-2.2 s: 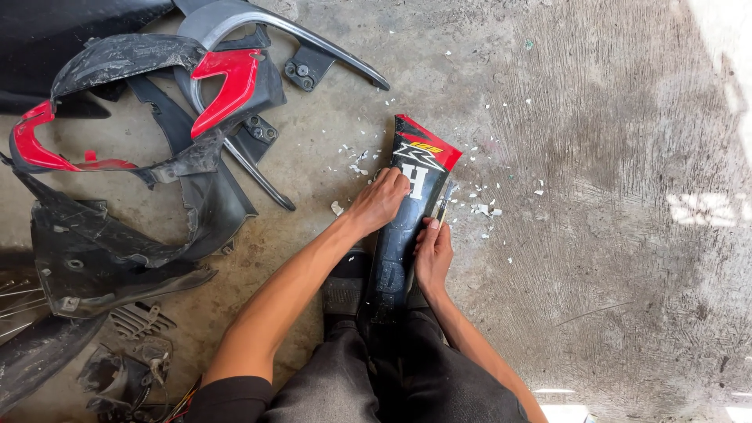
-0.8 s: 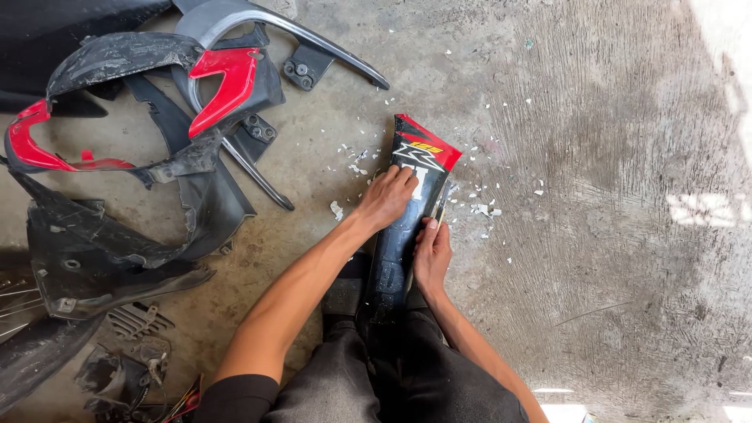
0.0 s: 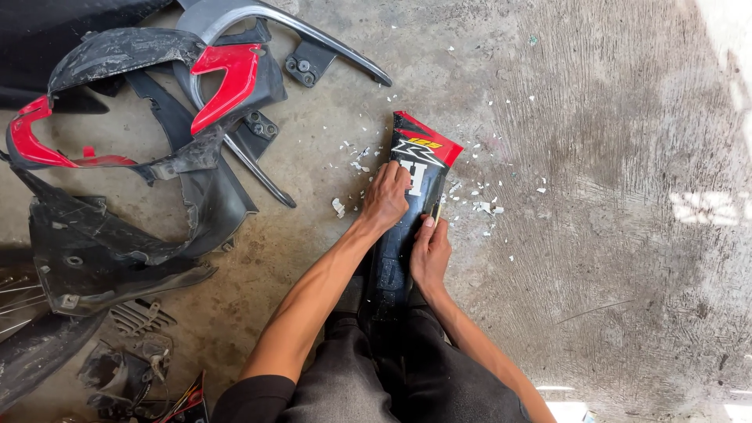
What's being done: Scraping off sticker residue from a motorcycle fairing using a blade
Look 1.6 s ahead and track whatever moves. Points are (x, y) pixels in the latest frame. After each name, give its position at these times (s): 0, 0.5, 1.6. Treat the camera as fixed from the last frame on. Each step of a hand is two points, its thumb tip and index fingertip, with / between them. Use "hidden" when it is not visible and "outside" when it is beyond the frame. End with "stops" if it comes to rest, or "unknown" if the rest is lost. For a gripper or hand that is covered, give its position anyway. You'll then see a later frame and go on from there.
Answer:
utility knife: (437, 210) (439, 211) (393, 221)
left hand: (410, 178)/(402, 187) (413, 182)/(405, 184) (393, 211)/(397, 217)
right hand: (430, 219)/(421, 220) (431, 221)/(424, 221) (400, 191)/(404, 182)

